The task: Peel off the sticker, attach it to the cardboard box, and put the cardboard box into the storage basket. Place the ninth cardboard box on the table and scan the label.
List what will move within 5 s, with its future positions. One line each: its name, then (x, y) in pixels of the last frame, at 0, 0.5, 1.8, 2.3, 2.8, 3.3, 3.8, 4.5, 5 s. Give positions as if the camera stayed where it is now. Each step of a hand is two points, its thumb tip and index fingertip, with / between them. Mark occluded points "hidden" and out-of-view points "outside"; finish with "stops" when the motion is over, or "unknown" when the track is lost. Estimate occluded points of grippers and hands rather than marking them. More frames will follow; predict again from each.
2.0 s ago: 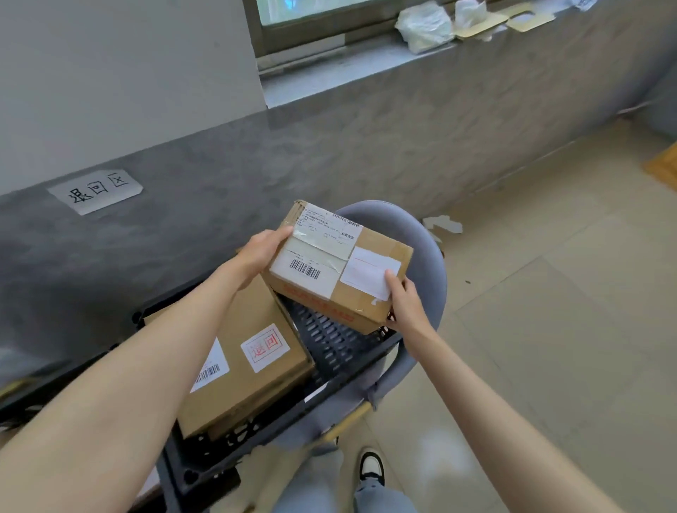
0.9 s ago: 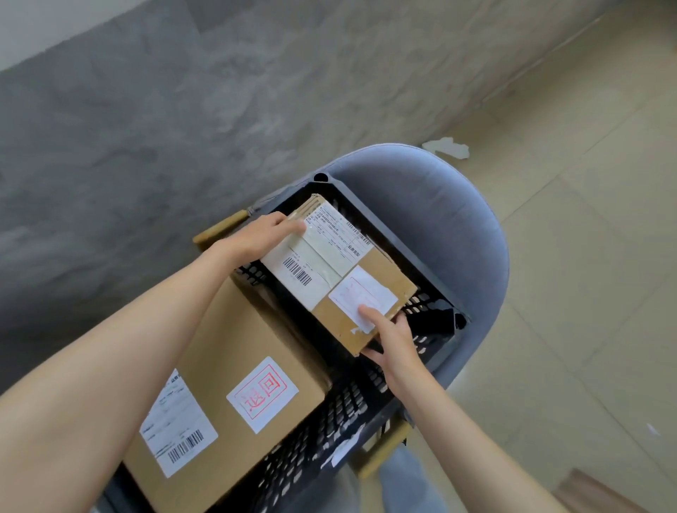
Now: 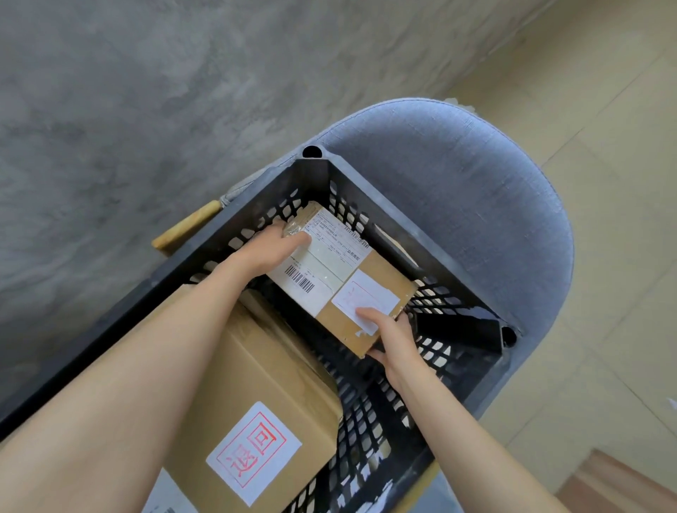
small brown cardboard box with white labels: (338, 277) (339, 278) (316, 271) stops
left hand: (309, 234)/(302, 228) (306, 235)/(291, 220) outside unknown
right hand: (358, 312)/(376, 297) (351, 311)/(377, 296) outside unknown

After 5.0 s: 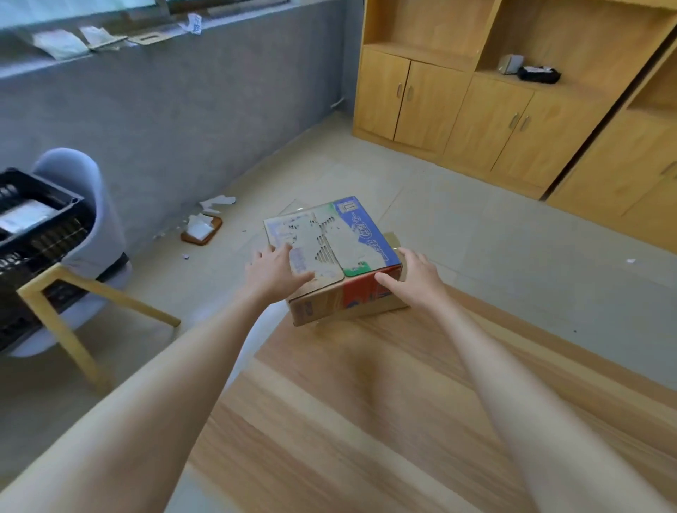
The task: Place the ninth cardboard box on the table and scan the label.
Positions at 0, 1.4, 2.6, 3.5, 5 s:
cardboard box with blue and red print: (333, 257) (526, 418) (505, 450) (543, 452) (543, 470)
left hand: (314, 270)/(290, 243) (531, 448)/(483, 369) (507, 444)/(467, 415) outside/(501, 402) outside/(497, 421)
right hand: (377, 272)/(400, 246) (588, 477)/(620, 469) (568, 471)/(588, 470) outside/(624, 486) outside/(642, 509)

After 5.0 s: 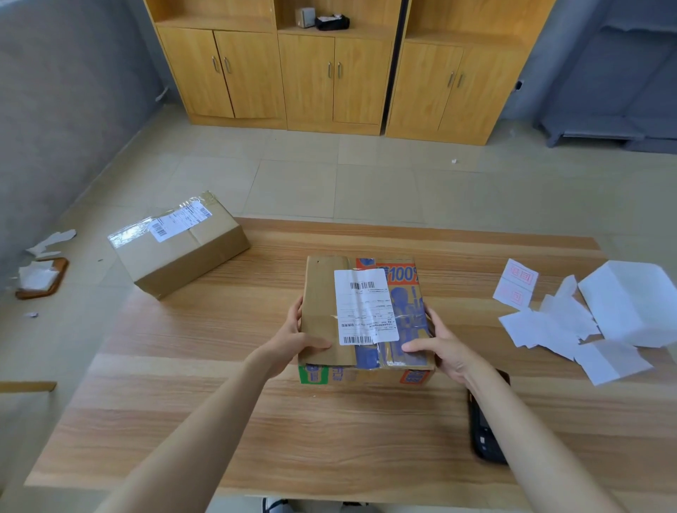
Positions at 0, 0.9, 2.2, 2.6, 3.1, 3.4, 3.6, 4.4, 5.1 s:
cardboard box with blue and red print: (365, 317) (353, 327) (348, 305) (355, 307) (359, 305) (365, 305) (374, 299) stops
left hand: (333, 349)/(309, 296) (330, 311)/(298, 267) (327, 303)/(304, 289) (341, 319)/(310, 312) (328, 300)/(285, 261) (342, 300)/(318, 276) (351, 309)/(323, 289) (362, 327)/(325, 308) (364, 385)/(322, 353)
right hand: (401, 351)/(411, 305) (383, 350)/(412, 340) (377, 329)/(413, 331) (392, 319)/(416, 314) (371, 322)/(399, 329) (372, 324)/(395, 329) (402, 307)/(419, 305) (450, 332)/(464, 324) (477, 450)/(517, 420)

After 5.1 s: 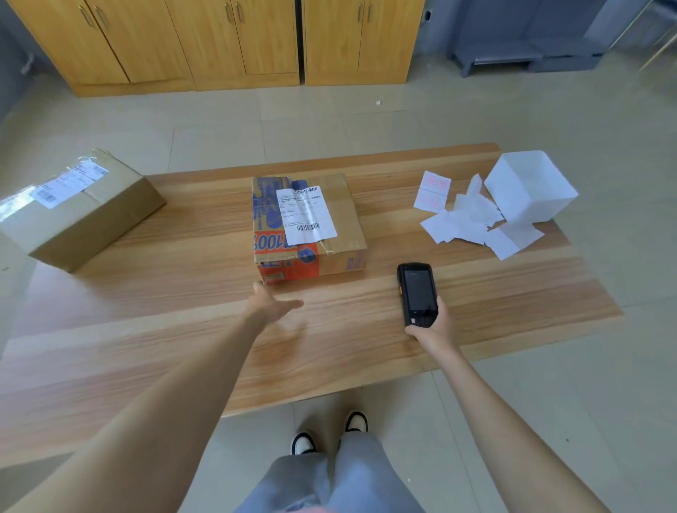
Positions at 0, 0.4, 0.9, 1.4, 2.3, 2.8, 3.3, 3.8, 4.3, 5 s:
black handheld barcode scanner: (418, 296) (418, 298) (400, 269) (343, 244) (332, 263) (332, 265) (347, 248) (404, 272) (403, 286) (405, 294)
left hand: (302, 301)/(259, 286) (305, 311)/(259, 296) (286, 294)/(233, 283) (288, 276)/(232, 256) (292, 275)/(245, 258) (292, 278)/(246, 260) (291, 277)/(244, 258) (295, 290)/(255, 276) (307, 299)/(275, 284) (328, 303)/(300, 287)
right hand: (407, 329)/(438, 298) (399, 323)/(438, 298) (376, 280)/(383, 278) (331, 256)/(327, 256) (321, 284)/(328, 269) (321, 285)/(326, 271) (329, 264)/(343, 255) (387, 287)/(407, 273) (388, 304)/(407, 287) (398, 315)/(414, 307)

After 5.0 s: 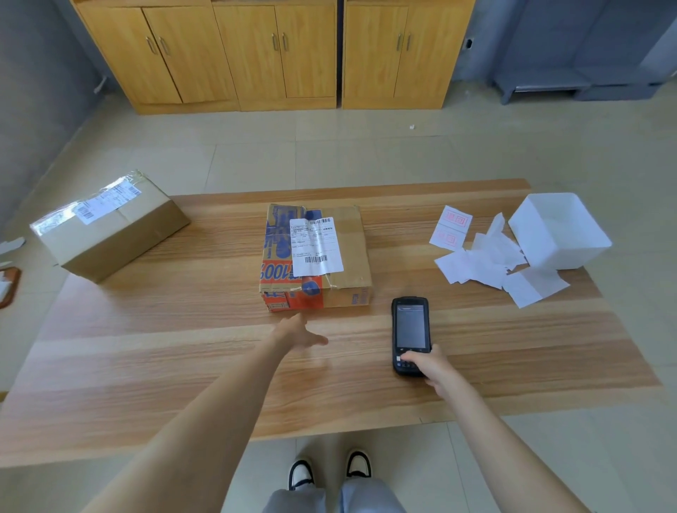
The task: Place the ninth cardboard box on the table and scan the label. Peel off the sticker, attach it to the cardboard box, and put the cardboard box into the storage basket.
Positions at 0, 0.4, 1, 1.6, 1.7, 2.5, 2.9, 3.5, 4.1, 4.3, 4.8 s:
white sticker with red stamp: hidden hidden hidden hidden hidden hidden (484, 261) (489, 262) (514, 224) (504, 218) (491, 230)
left hand: (328, 338)/(303, 317) (351, 314)/(337, 303) (394, 289)/(381, 274) (471, 270)/(454, 262) (469, 271)/(451, 263) (442, 266)/(428, 261) (437, 267)/(423, 259) (437, 262)/(422, 254) (472, 225)/(460, 212) (477, 216)/(467, 202) (478, 211)/(472, 210)
right hand: (400, 358)/(420, 349) (414, 325)/(430, 309) (476, 310)/(491, 292) (527, 278)/(531, 267) (524, 277)/(527, 267) (499, 270)/(489, 262) (488, 268)/(489, 255) (503, 264)/(507, 255) (532, 220)/(529, 215) (518, 210)/(514, 207) (496, 211)/(492, 221)

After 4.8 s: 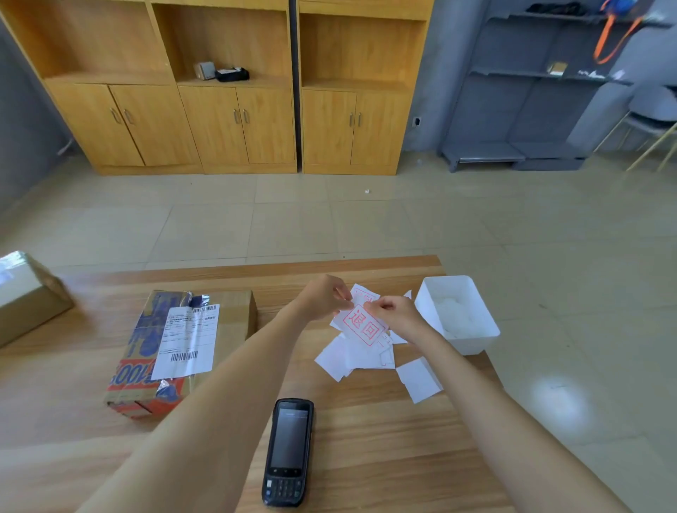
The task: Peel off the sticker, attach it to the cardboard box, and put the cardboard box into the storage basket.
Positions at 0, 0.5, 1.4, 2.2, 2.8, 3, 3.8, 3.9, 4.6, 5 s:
white sticker with red stamp: (363, 325) (366, 326) (362, 323) (360, 317) (348, 306) (343, 307) (358, 304) (358, 304) (346, 303) (351, 306)
left hand: (348, 306)/(345, 303) (356, 300)/(355, 299) (356, 297)/(354, 299) (350, 291)/(349, 291) (342, 284)/(341, 285) (341, 285)/(342, 284) (343, 282)/(347, 279) (345, 280)/(348, 278) (348, 284)/(348, 280) (348, 285)/(348, 282)
right hand: (366, 305)/(367, 313) (361, 304)/(361, 308) (361, 302)/(364, 317) (356, 303)/(354, 306) (359, 277)/(349, 295) (359, 288)/(348, 295) (352, 288)/(343, 287) (350, 288)/(343, 285) (352, 286)/(345, 292) (360, 294)/(363, 297)

